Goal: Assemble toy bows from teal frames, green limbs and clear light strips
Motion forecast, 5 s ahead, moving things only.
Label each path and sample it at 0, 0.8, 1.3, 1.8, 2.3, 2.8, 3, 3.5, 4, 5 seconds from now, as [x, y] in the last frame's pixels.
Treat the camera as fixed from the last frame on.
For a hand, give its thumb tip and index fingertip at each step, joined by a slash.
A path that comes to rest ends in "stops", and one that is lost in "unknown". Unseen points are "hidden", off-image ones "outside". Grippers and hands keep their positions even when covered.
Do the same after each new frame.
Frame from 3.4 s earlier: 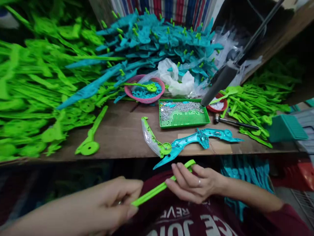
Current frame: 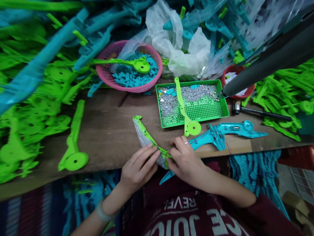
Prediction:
left hand: [153, 159]/[162, 151] [154, 160]/[159, 152] [155, 160]/[159, 151] [156, 161]/[159, 152] [157, 163]/[158, 154] [157, 165]/[158, 155] [159, 166]/[159, 154] [161, 164]/[158, 153] [167, 171]/[161, 155] [169, 173]/[165, 163]
right hand: [168, 155]/[169, 159] [169, 153]/[166, 158] [165, 150]/[165, 155] [164, 152]/[164, 156] [164, 154]/[165, 157] [163, 155]/[162, 159] [164, 158]/[165, 162] [180, 164]/[175, 160] [179, 155]/[182, 157] [169, 162]/[172, 163]

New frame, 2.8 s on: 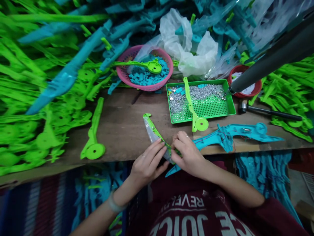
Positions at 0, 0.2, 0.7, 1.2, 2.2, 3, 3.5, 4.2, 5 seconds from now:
left hand: [166, 158]/[168, 148] [167, 159]/[169, 147] [170, 157]/[167, 147] [176, 164]/[170, 148] [177, 165]/[173, 156] [177, 162]/[176, 157] [178, 162]/[177, 158] stops
right hand: [172, 148]/[170, 152] [172, 151]/[174, 155] [188, 157]/[183, 154] [186, 149]/[189, 152] [178, 155]/[180, 156] [184, 152]/[187, 155] [186, 150]/[188, 154] [187, 149]/[189, 153] [186, 150]/[191, 155]

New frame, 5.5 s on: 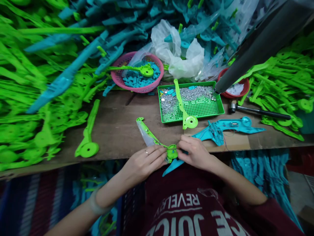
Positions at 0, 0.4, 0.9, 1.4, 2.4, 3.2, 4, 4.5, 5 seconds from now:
green limb with clear light strip: [149, 136] [149, 136] [150, 137] [150, 137] [153, 141] [152, 140] [153, 139] [151, 139] [148, 142]
left hand: [167, 160]/[168, 155] [167, 160]/[168, 155] [167, 159]/[170, 153] [175, 163]/[175, 156] [188, 155]/[185, 147] [184, 153]/[189, 143] [186, 148]/[192, 143] [191, 149]/[196, 146] [200, 142]/[200, 137]
right hand: [177, 148]/[180, 154] [178, 148]/[180, 153] [182, 152]/[180, 155] [184, 149]/[187, 152] [190, 143]/[187, 142] [198, 140]/[194, 140] [201, 133]/[198, 136] [202, 137]/[203, 136] unknown

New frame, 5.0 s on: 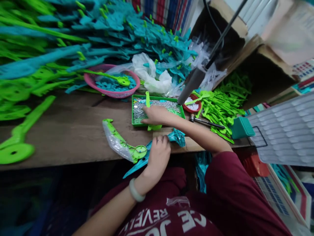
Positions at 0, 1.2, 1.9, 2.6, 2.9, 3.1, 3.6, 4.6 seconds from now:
green limb cover with round hub: hidden [95, 135] [119, 137] [118, 142] [113, 140] [115, 141] [133, 152] [114, 127]
teal bow frame: [174, 137] [166, 135] [166, 135] [166, 135] [166, 135] [166, 135] [166, 135] [171, 126]
green limb with clear light strip: [119, 144] [119, 144] [119, 144] [119, 144] [119, 144] [119, 144] [119, 144] [109, 136]
grey electric screwdriver: [192, 85] [192, 85] [192, 85] [192, 85] [192, 85] [192, 85] [192, 85] [178, 84]
left hand: [165, 144]/[166, 141] [94, 118]/[104, 127] [101, 158]/[98, 157] [131, 172]/[129, 153] [123, 169]/[133, 157] [124, 169]/[132, 154] [126, 170]/[134, 157] [147, 139]/[151, 132]

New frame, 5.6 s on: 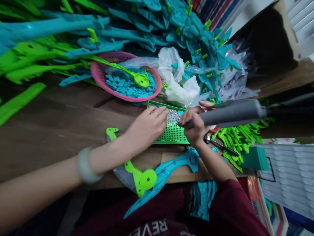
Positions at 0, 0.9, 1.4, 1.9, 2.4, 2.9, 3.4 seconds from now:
green limb cover with round hub: [132, 168] [133, 151] [132, 150] [132, 152] [134, 153] [132, 152] [136, 155]
grey electric screwdriver: [228, 115] [190, 174] outside [187, 188] [173, 124] [146, 133] hidden
left hand: [164, 124]/[166, 124] [142, 183]/[157, 174] [140, 184]/[157, 174] [140, 187]/[155, 175] [144, 189]/[159, 177] [145, 194]/[157, 181] [145, 195]/[158, 182]
right hand: [193, 114]/[197, 103] [184, 169]/[189, 145] [131, 234]/[142, 214] [146, 203]/[155, 189] [160, 136]/[164, 122] unknown

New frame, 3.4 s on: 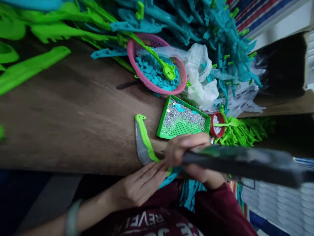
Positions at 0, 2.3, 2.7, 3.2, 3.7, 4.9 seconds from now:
green limb cover with round hub: [148, 144] [84, 108] [73, 99] [69, 92] [123, 100] [83, 108]
teal bow frame: [172, 176] [171, 154] [162, 146] [157, 142] [203, 168] [168, 160]
green limb with clear light strip: [142, 148] [80, 111] [70, 103] [62, 92] [129, 101] [70, 107]
grey electric screwdriver: hidden [289, 164] [299, 149] stops
green limb half shell: [228, 124] [228, 124] [228, 124] [228, 124] [228, 124] [195, 146]
left hand: [155, 184]/[167, 175] [151, 183]/[169, 159] [166, 158]/[172, 145] [164, 156]/[168, 142] [234, 188]/[251, 187] [231, 181]/[222, 170]
right hand: [196, 155]/[193, 136] [239, 136]/[237, 130] [173, 184]/[175, 179] [240, 234]/[233, 232] [261, 199]/[244, 196] [225, 174]/[222, 165]

